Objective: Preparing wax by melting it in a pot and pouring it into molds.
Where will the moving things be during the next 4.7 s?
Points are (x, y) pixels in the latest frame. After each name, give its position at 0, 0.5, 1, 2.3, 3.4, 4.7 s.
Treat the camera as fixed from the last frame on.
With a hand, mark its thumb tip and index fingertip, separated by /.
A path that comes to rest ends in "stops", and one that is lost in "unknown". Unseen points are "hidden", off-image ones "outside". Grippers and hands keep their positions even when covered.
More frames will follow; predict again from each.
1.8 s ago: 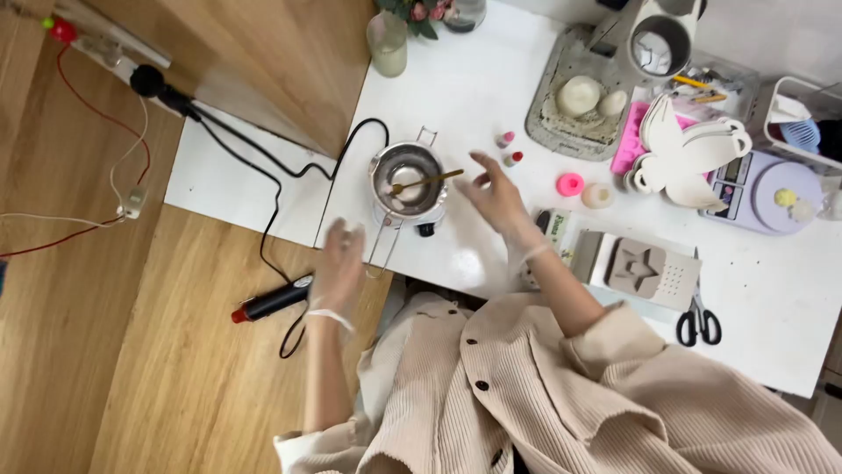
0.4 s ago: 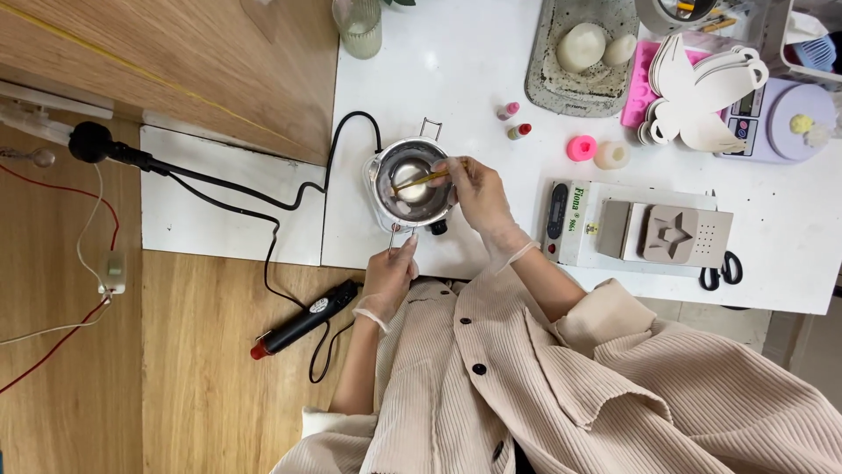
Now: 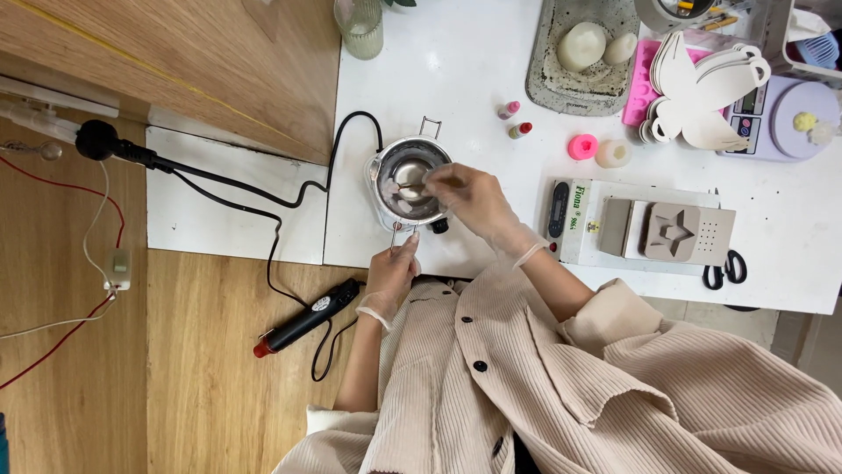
small gold spoon: (424, 184) (423, 183) (425, 184) (410, 197) (412, 190) (414, 166)
left hand: (417, 237)/(412, 269) (418, 235)/(414, 265) (411, 242)/(389, 225) (413, 244)/(405, 254) (412, 245)/(402, 261) (370, 228)/(371, 197)
right hand: (439, 180)/(432, 176) (444, 192)/(446, 183) (430, 192)/(436, 181) (425, 210)/(418, 193) (426, 201)/(426, 191) (441, 184)/(424, 167)

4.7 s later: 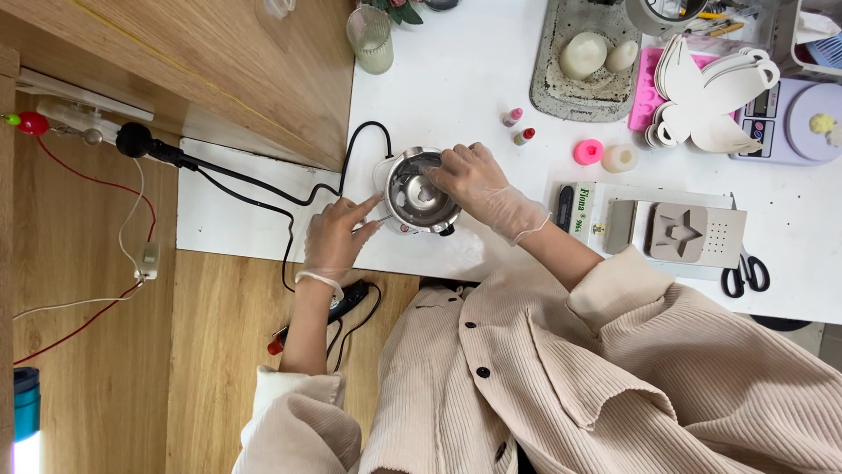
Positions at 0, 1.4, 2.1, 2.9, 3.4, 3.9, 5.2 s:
small gold spoon: (420, 167) (421, 170) (421, 171) (419, 186) (419, 184) (424, 178) (442, 193)
left hand: (378, 227)/(380, 197) (374, 216)/(384, 186) (374, 216)/(384, 188) (374, 217)/(384, 187) (373, 214)/(385, 188) (371, 213)/(385, 184) (409, 241)/(394, 230)
right hand: (445, 184)/(429, 168) (434, 185)/(426, 171) (443, 182)/(430, 171) (445, 193)/(423, 186) (447, 190)/(428, 182) (445, 194)/(426, 181) (455, 203)/(453, 194)

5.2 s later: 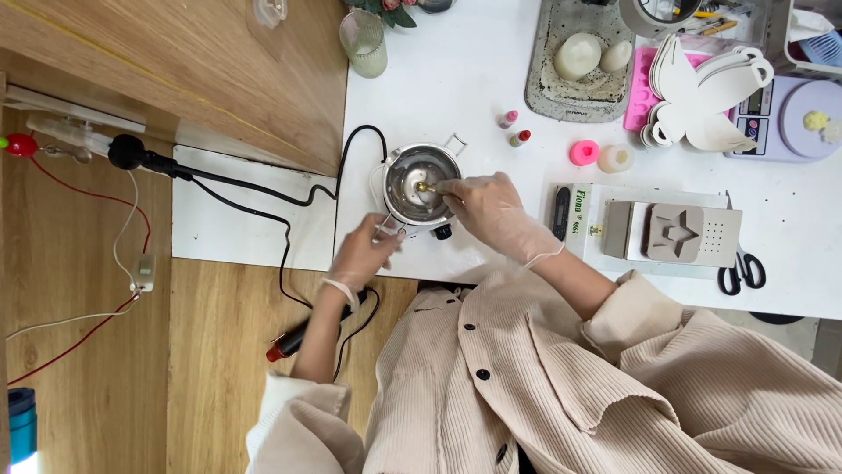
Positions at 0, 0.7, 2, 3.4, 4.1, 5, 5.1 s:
small gold spoon: (437, 188) (434, 179) (436, 206) (431, 207) (431, 200) (428, 201) (425, 204)
left hand: (404, 238)/(389, 227) (420, 238)/(417, 239) (427, 240)/(421, 257) (424, 237)/(421, 254) (423, 237)/(417, 255) (435, 237)/(435, 253) (436, 237)/(441, 248)
right hand: (449, 198)/(447, 189) (459, 185)/(452, 177) (443, 219)/(439, 211) (444, 220)/(433, 209) (447, 216)/(431, 196) (445, 215)/(436, 202) (442, 222)/(429, 206)

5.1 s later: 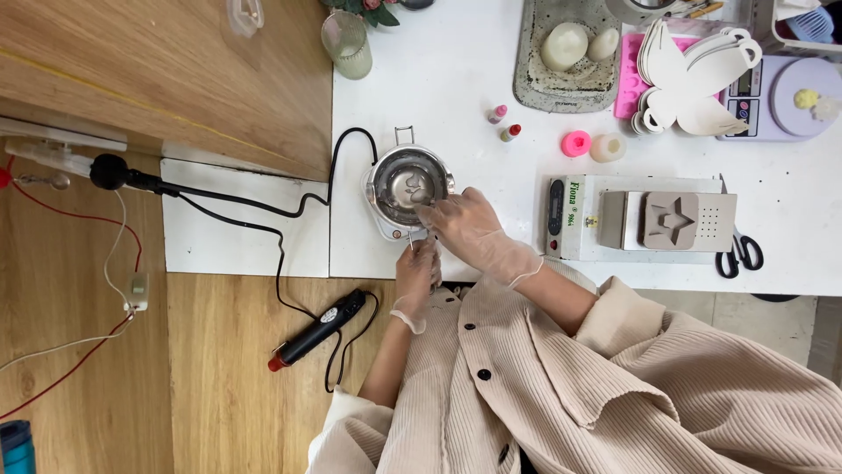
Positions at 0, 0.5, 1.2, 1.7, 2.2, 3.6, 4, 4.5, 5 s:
small gold spoon: (417, 207) (415, 204) (413, 195) (426, 182) (432, 184) (417, 167) (407, 171) (431, 150) (430, 172)
left hand: (430, 239)/(435, 250) (434, 235)/(440, 250) (440, 237)/(448, 244) (443, 233)/(451, 246) (441, 229)/(449, 248) (388, 232)/(367, 213) (383, 221)/(372, 196) (387, 237)/(374, 215) (387, 237)/(371, 214)
right hand: (435, 224)/(421, 209) (435, 222)/(421, 202) (425, 207)/(422, 196) (434, 187)/(437, 186) (447, 189)/(449, 189) (434, 172)/(424, 159) (416, 169)/(401, 153) (442, 148)/(437, 147) (454, 182)/(431, 165)

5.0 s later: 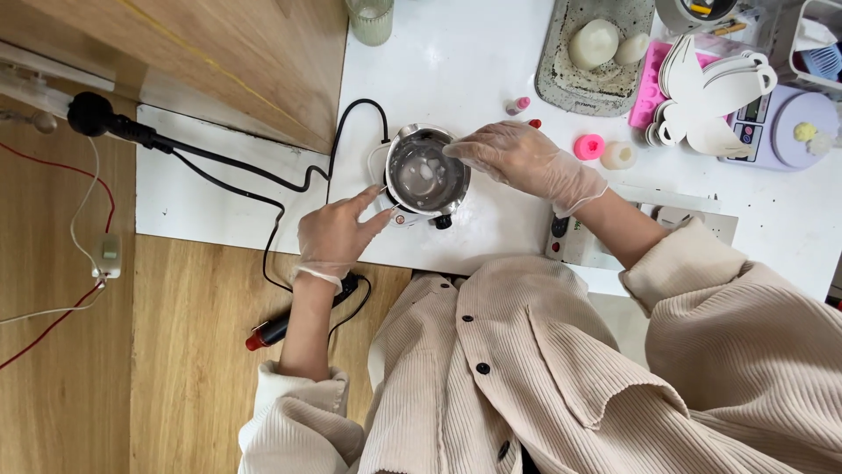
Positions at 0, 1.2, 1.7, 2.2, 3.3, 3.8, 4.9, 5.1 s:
steel melting pot with wire handle: (428, 171) (429, 175) (425, 172) (421, 172) (420, 172) (416, 164) stops
small gold spoon: (450, 153) (459, 167) (453, 169) (453, 168) (436, 182) (442, 176) (419, 195) (411, 190)
left hand: (391, 216)/(375, 189) (399, 223)/(383, 200) (400, 226)/(380, 200) (399, 224)/(379, 204) stops
right hand: (472, 167)/(452, 144) (480, 192)/(466, 170) (483, 187)/(466, 180) (472, 183)/(467, 167) (450, 188)/(456, 184) (457, 184)/(460, 176) (430, 202)/(436, 175) (421, 204)/(426, 186)

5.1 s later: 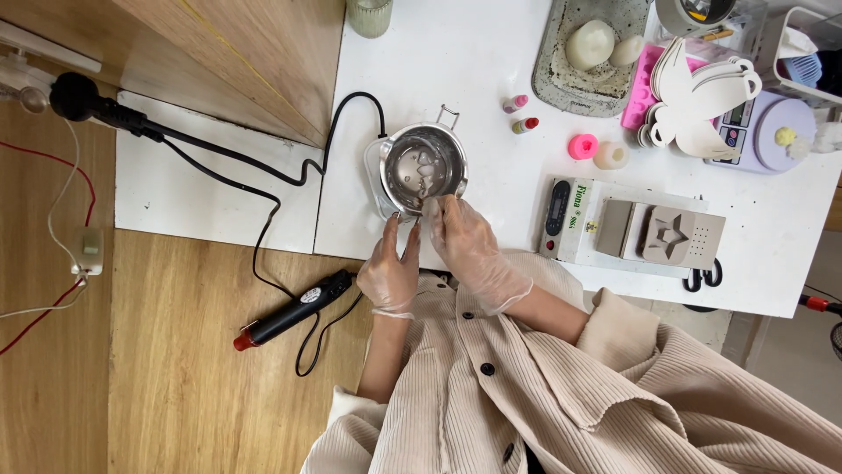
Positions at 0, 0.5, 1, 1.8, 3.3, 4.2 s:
small gold spoon: (426, 198) (444, 186) (450, 186) (465, 167) (462, 163) (484, 159)
right hand: (436, 212)/(441, 194) (473, 165)/(460, 167) (458, 187)/(454, 185) (478, 191)/(464, 162) (474, 181)/(463, 159) (486, 157)/(470, 153)

